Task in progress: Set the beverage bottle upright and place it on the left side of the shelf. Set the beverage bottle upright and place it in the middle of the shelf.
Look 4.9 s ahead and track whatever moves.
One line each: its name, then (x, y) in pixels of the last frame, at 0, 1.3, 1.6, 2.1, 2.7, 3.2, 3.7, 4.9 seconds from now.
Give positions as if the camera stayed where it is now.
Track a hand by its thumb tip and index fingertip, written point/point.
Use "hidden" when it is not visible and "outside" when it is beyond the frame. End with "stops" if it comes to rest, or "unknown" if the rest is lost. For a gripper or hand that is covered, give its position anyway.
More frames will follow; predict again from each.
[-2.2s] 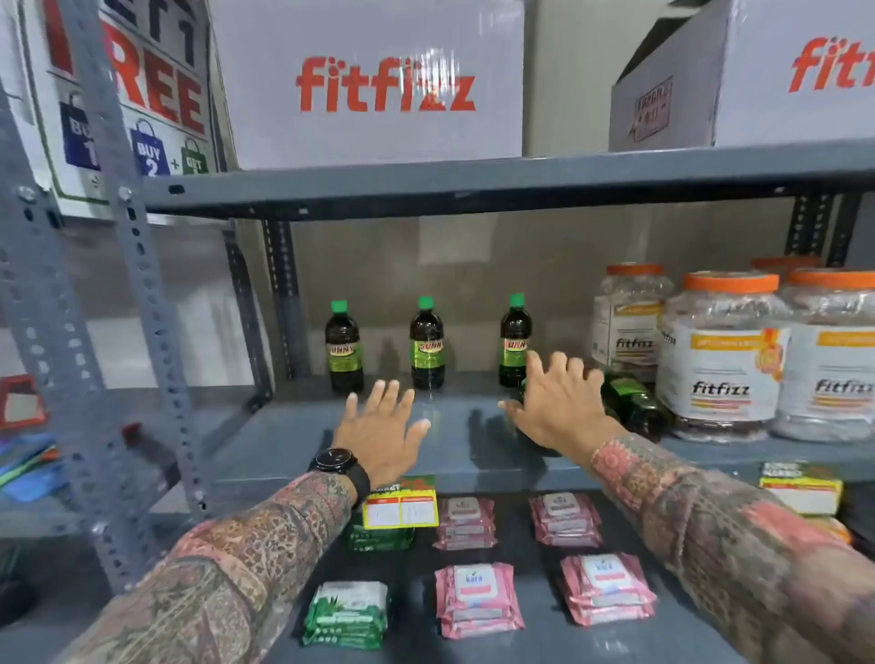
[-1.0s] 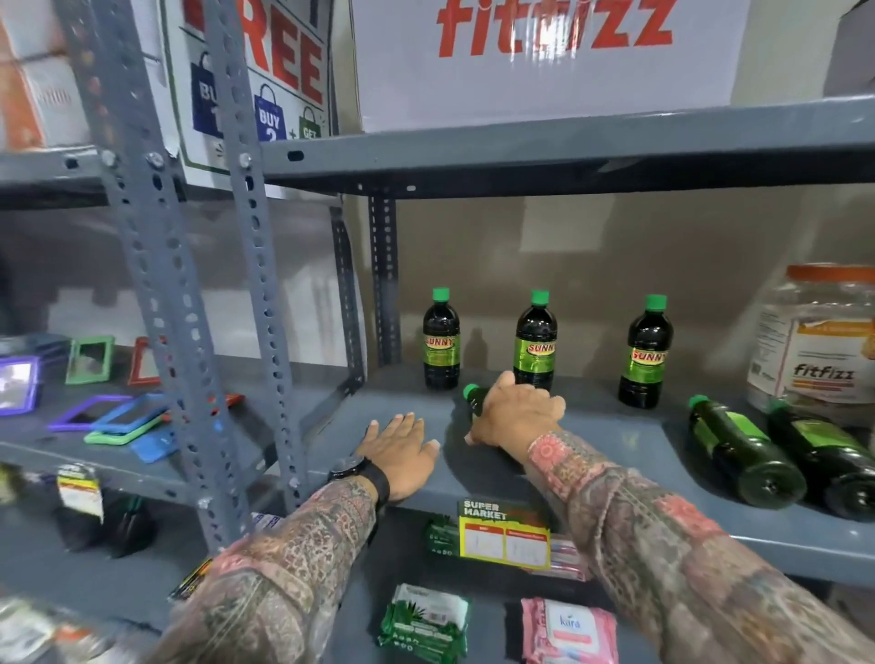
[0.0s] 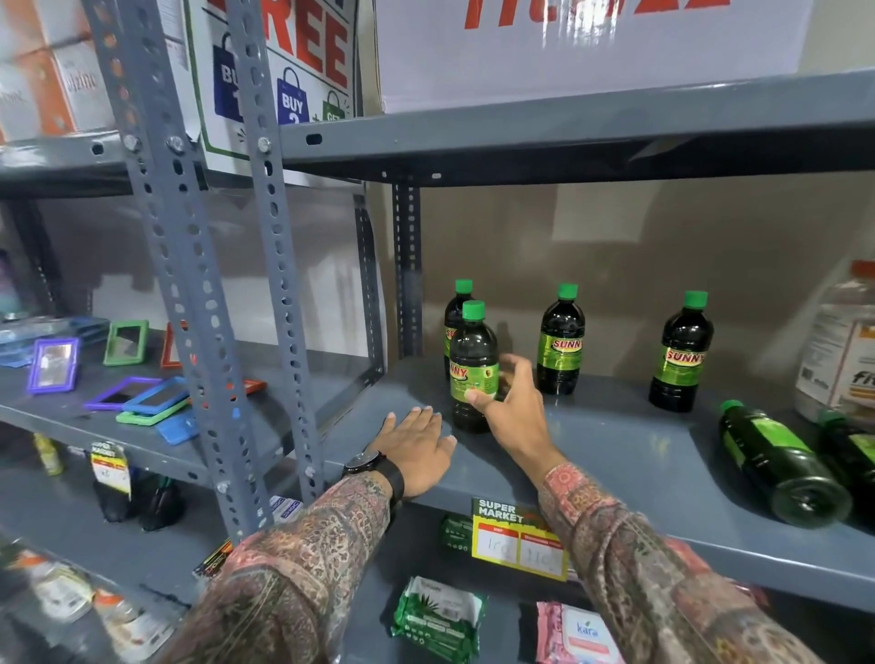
dark Sunny bottle with green cap: (777, 463) (777, 463) (782, 453) (648, 416) (586, 384) (578, 379) (572, 380) (566, 380)
left hand: (450, 436)/(436, 410) (466, 447)/(451, 424) (467, 451)/(452, 431) (498, 455)/(491, 440) (499, 455)/(496, 430) stops
right hand: (466, 397)/(498, 362) (564, 416)/(584, 384) (724, 446)/(781, 414) (626, 407)/(672, 399) (550, 413)/(601, 372) (548, 412)/(605, 380) (558, 415)/(598, 389) (654, 411)/(697, 392)

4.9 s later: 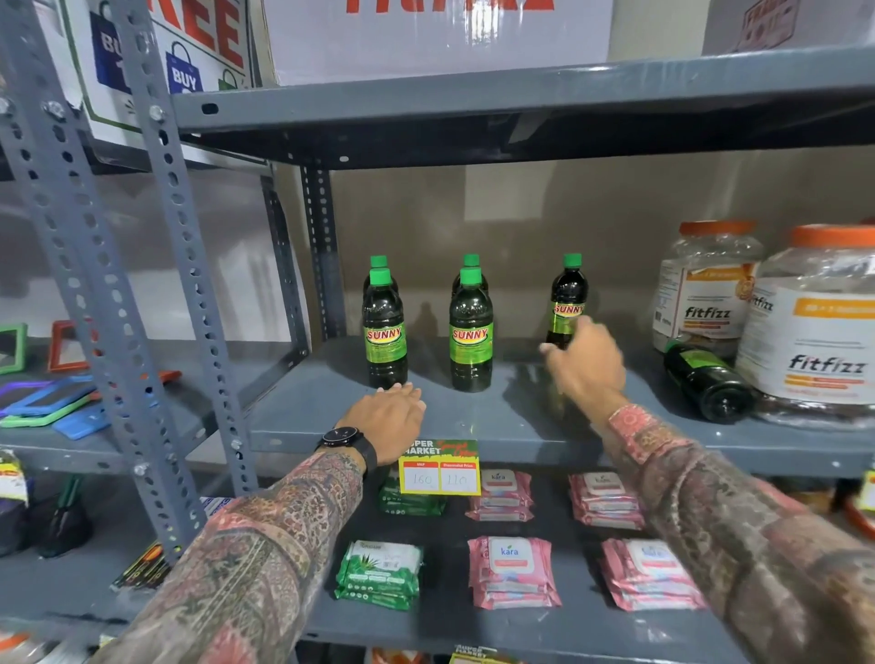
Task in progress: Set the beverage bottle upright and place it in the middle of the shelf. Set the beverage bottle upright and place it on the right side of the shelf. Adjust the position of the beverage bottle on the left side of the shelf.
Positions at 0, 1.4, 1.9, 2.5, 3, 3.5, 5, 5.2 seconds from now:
dark Sunny bottle with green cap: (706, 381) (561, 331) stops
left hand: (417, 403)/(415, 386) (418, 404)/(416, 387) (416, 403)/(414, 386) (416, 403)/(415, 386) (417, 402)/(415, 385) (416, 403)/(414, 386) (388, 352)/(387, 330) (383, 359)/(384, 335)
right hand: (540, 348)/(572, 331) (546, 351)/(581, 327) (543, 349)/(569, 330) (542, 350)/(578, 332) (549, 350)/(580, 330) (541, 352)/(582, 331) (378, 381)/(398, 343) (374, 388)/(396, 350)

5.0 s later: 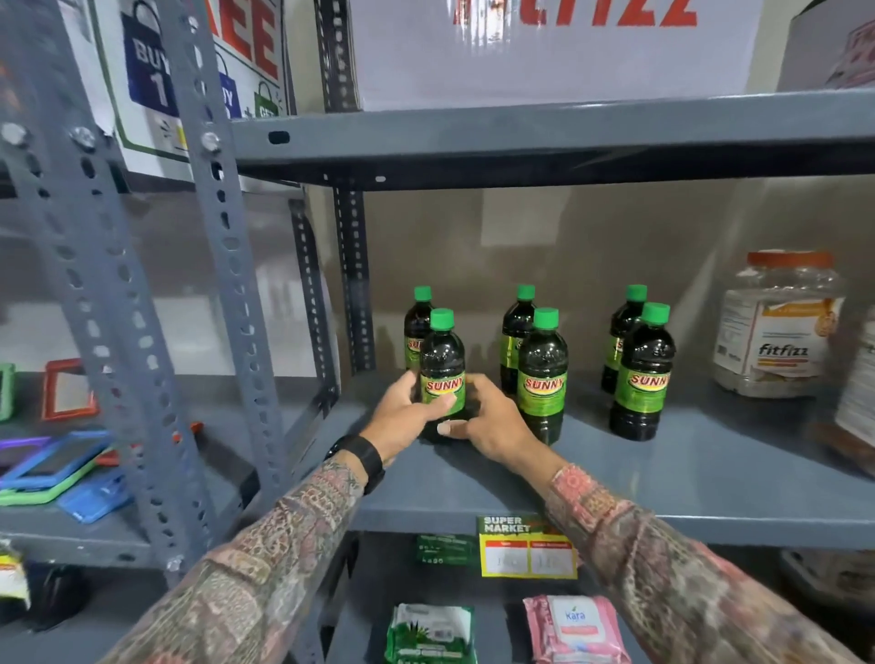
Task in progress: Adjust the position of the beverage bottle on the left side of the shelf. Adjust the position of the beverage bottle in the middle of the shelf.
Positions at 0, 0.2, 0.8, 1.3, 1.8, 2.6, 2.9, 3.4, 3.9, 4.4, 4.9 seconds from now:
dark Sunny bottle with green cap: (442, 379) (442, 390) (445, 397) (445, 397) (445, 397) (445, 397) (445, 397) (445, 397) (445, 397) (444, 396) (424, 396)
dark Sunny bottle with green cap: (543, 379) (543, 379) (543, 379) (541, 377) (552, 392) stops
dark Sunny bottle with green cap: (643, 375) (643, 375) (643, 375) (643, 375) (643, 375) (647, 373) (641, 371) (661, 390) (669, 394) stops
left hand: (453, 405)/(448, 378) (450, 414)/(445, 384) (435, 449)/(424, 415) (565, 410)/(538, 381) (560, 435)/(547, 393) (699, 408)/(626, 363) (666, 408)/(659, 380) (680, 429)/(667, 399) (634, 458)/(601, 418) (407, 391)/(405, 391) (381, 387)/(424, 392)
right hand: (439, 435)/(454, 389) (437, 446)/(455, 399) (538, 462)/(541, 419) (544, 441)/(555, 382) (555, 451)/(566, 403) (664, 432)/(676, 381) (646, 432)/(652, 385) (668, 451)/(675, 401) (693, 448)/(708, 422) (464, 395)/(478, 374) (433, 403)/(438, 375)

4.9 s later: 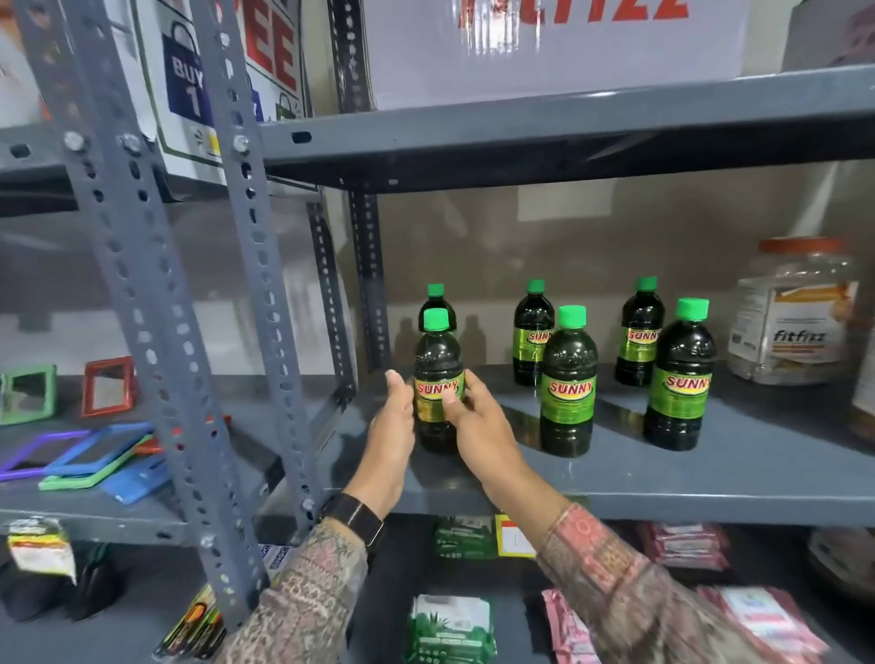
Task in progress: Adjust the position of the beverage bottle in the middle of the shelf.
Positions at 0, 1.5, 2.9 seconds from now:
left hand: (398, 373)/(439, 378) (545, 381)/(570, 387) (676, 369)/(696, 373)
right hand: (448, 389)/(452, 363) (592, 383)/(575, 372) (711, 378)/(701, 361)

